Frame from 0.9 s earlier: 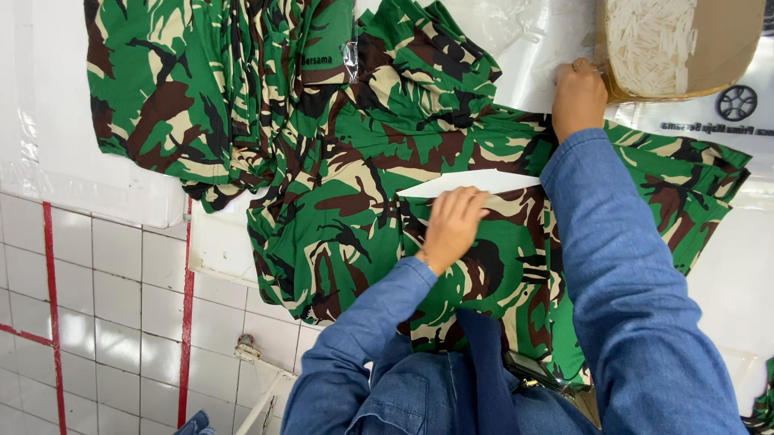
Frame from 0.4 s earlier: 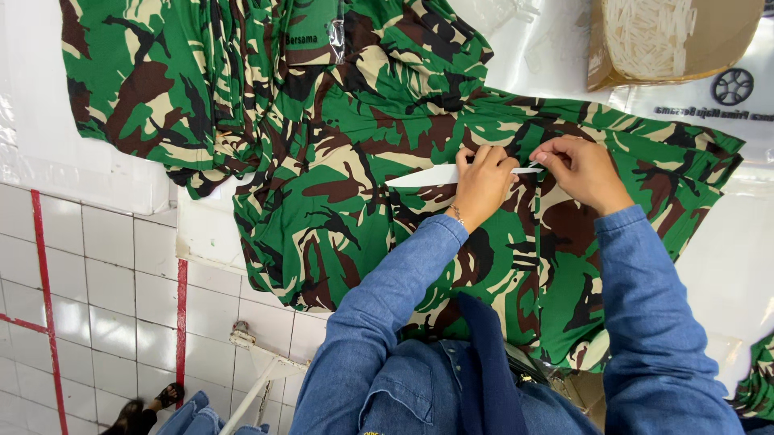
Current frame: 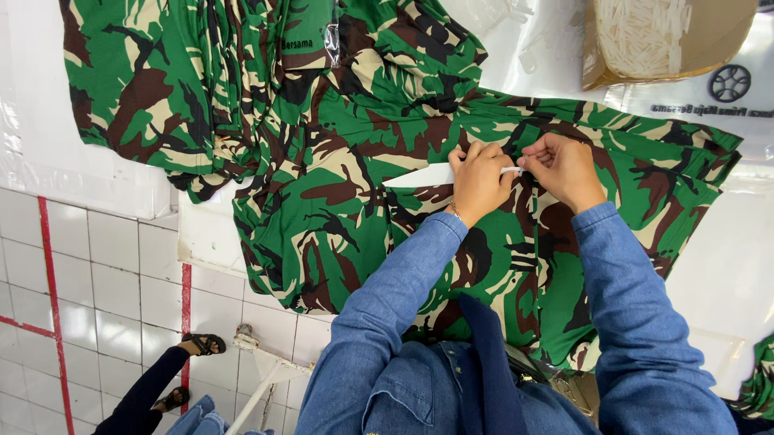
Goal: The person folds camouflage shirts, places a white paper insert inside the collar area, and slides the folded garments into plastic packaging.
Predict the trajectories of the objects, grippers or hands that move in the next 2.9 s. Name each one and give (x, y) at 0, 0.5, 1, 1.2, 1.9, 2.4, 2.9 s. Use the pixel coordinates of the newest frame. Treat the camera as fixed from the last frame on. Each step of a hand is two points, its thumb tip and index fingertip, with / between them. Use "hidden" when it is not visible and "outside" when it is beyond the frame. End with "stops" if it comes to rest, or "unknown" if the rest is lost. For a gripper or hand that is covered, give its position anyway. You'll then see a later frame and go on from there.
small white plastic clip: hidden hidden (435, 131) (408, 165) (390, 184) (393, 178) (395, 173)
left hand: (513, 177)/(510, 177) (446, 180)/(441, 166) (414, 190)/(402, 173) (415, 189)/(400, 166) (404, 187)/(407, 182) (428, 189)/(417, 161) (444, 202)/(431, 169)
right hand: (525, 168)/(529, 161) (557, 45)/(560, 50) (454, 132)/(442, 129) (419, 163)/(415, 164) (404, 169)/(405, 179) (513, 122)/(508, 106) (649, 108)/(668, 106)

